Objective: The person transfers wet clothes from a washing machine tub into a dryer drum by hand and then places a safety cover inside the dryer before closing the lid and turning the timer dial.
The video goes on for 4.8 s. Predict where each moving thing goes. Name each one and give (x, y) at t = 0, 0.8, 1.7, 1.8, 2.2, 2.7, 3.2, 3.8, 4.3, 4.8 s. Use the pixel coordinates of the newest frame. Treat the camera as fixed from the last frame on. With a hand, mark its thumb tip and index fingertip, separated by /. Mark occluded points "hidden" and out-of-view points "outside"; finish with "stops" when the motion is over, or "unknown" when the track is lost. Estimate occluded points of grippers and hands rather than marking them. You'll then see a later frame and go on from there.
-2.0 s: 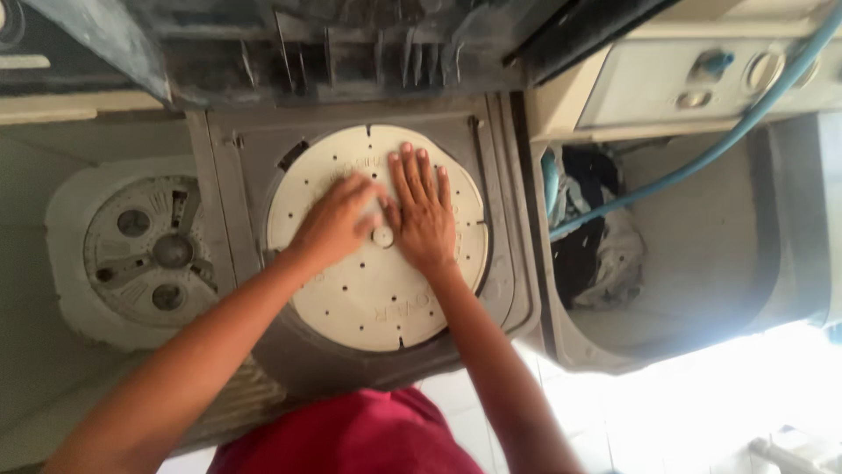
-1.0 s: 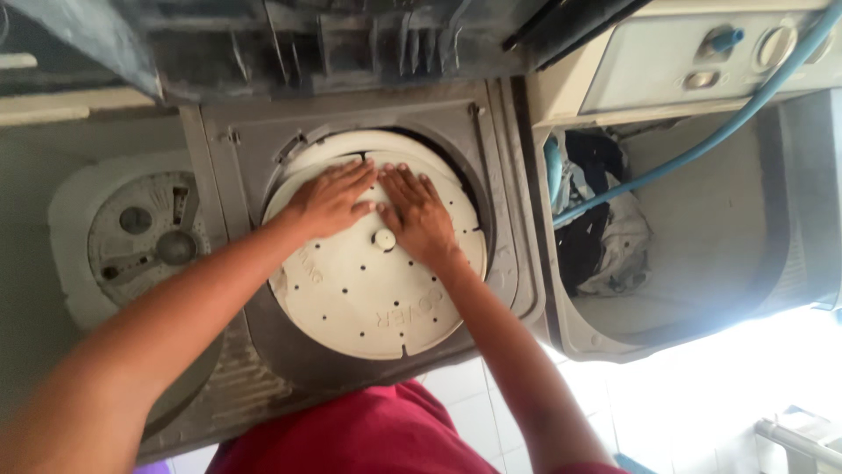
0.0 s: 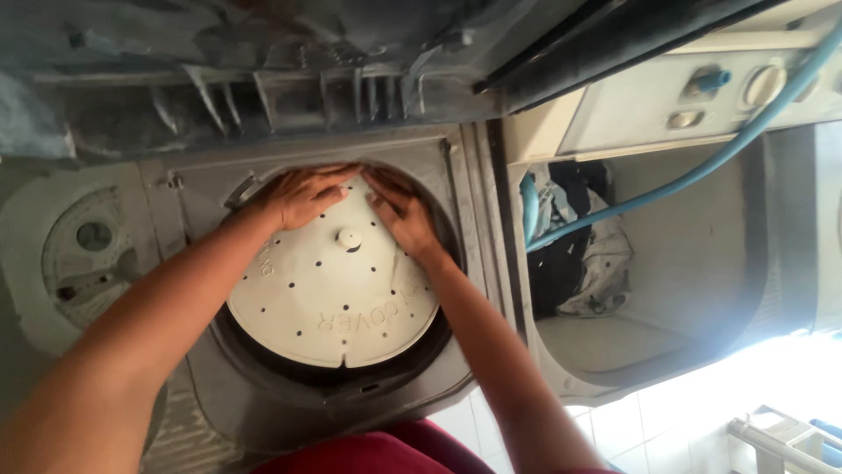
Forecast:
round white perforated safety cover: (342, 257) (341, 260) (348, 261) (351, 258) (345, 269) (347, 263) (350, 272) (345, 262) (341, 260) (345, 254)
left hand: (346, 193)/(358, 167) (339, 210)/(335, 174) (339, 209)/(336, 174) (340, 205)/(335, 174) (337, 219)/(329, 191) (333, 221)/(321, 188) (333, 238)/(323, 203) (347, 276)/(331, 214) (344, 338)/(326, 225) (353, 328)/(333, 227)
right hand: (372, 200)/(368, 175) (371, 209)/(380, 181) (384, 209)/(388, 183) (385, 205)/(390, 182) (378, 211)/(379, 190) (363, 237)/(372, 199) (375, 233)/(379, 199) (376, 228)/(380, 195) (373, 339)/(368, 234) (370, 320)/(367, 230)

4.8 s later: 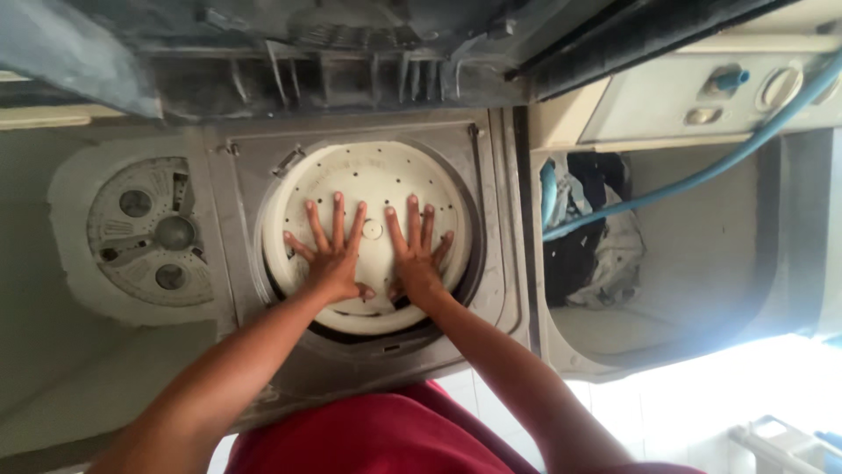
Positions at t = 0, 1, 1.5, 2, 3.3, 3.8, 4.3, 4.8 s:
round white perforated safety cover: (371, 233) (372, 237) (375, 225) (374, 234) (371, 244) (348, 233) (348, 233) (367, 231)
black dryer lid with chrome ring: (349, 46) (349, 46) (349, 46) (349, 46) (349, 46) (349, 46) (401, 23) (413, 206)
left hand: (373, 303)/(362, 207) (351, 298)/(366, 222) (371, 290)/(368, 199) (375, 281)/(410, 193) (383, 187)/(383, 178) (185, 240)/(182, 229) (120, 307)/(117, 300) (338, 264)/(353, 240)
right hand: (388, 298)/(392, 212) (390, 280)/(389, 220) (388, 302)/(391, 208) (418, 270)/(433, 197) (401, 190)/(410, 189) outside outside outside/(625, 319)

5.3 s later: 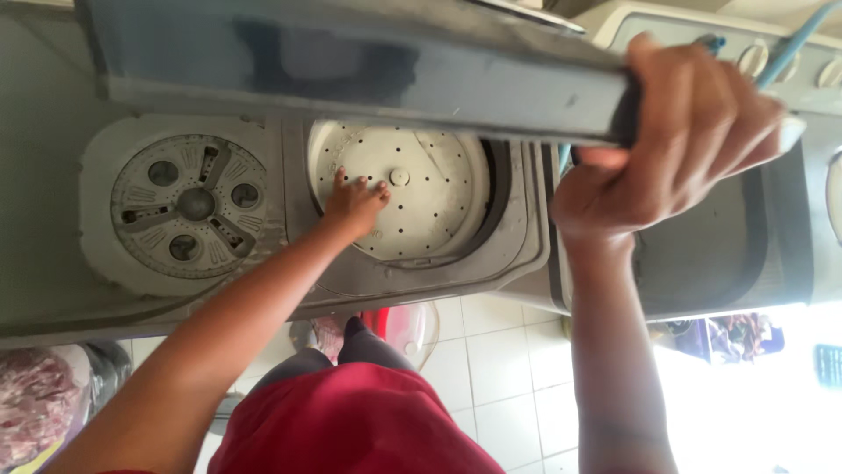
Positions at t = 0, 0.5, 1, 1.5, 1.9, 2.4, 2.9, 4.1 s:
black dryer lid with chrome ring: (375, 68) (415, 168) (393, 175) (382, 172) stops
left hand: (363, 204)/(388, 191) (185, 147)/(195, 137) (284, 22)/outside outside outside outside outside outside
right hand: (601, 170)/(631, 56) (449, 327)/(467, 287) (403, 304)/(422, 270) (414, 80)/(420, 52) outside outside outside outside

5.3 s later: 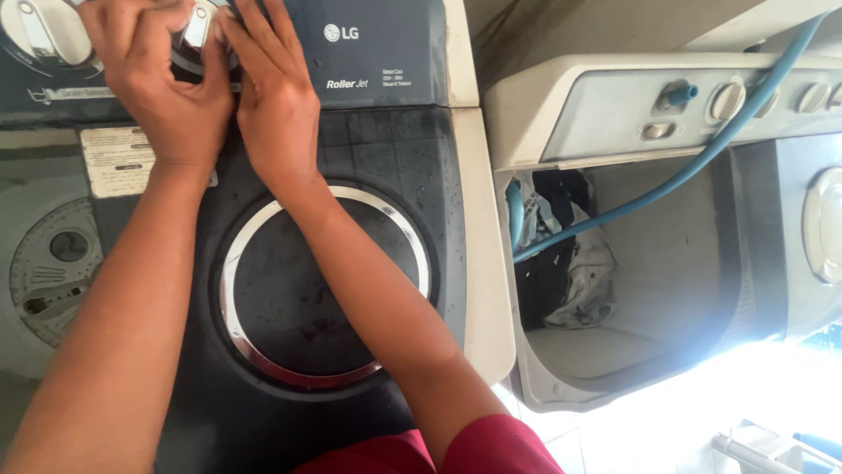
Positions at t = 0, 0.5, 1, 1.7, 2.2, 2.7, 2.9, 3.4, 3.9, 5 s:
white and chrome timer dial: (199, 29) (188, 30) (191, 44) (191, 44) (192, 43) (191, 44) (191, 43) (188, 40) (188, 24) (192, 32)
left hand: (211, 45)/(195, 28) (207, 33)/(177, 23) (207, 48)/(185, 29) (205, 50)/(181, 29) (207, 48)/(182, 30) (206, 48)/(184, 30) (203, 50)/(178, 27) (171, 44)/(187, 51) (214, 34)/(174, 18) (169, 43)/(189, 21)
right hand: (253, 62)/(227, 22) (248, 69)/(215, 25) (244, 69)/(218, 30) (240, 68)/(215, 30) (242, 67)/(214, 28) (241, 69)/(215, 29) (243, 70)/(214, 31) (260, 69)/(225, 27) (265, 72)/(225, 29) (263, 75)/(222, 31)

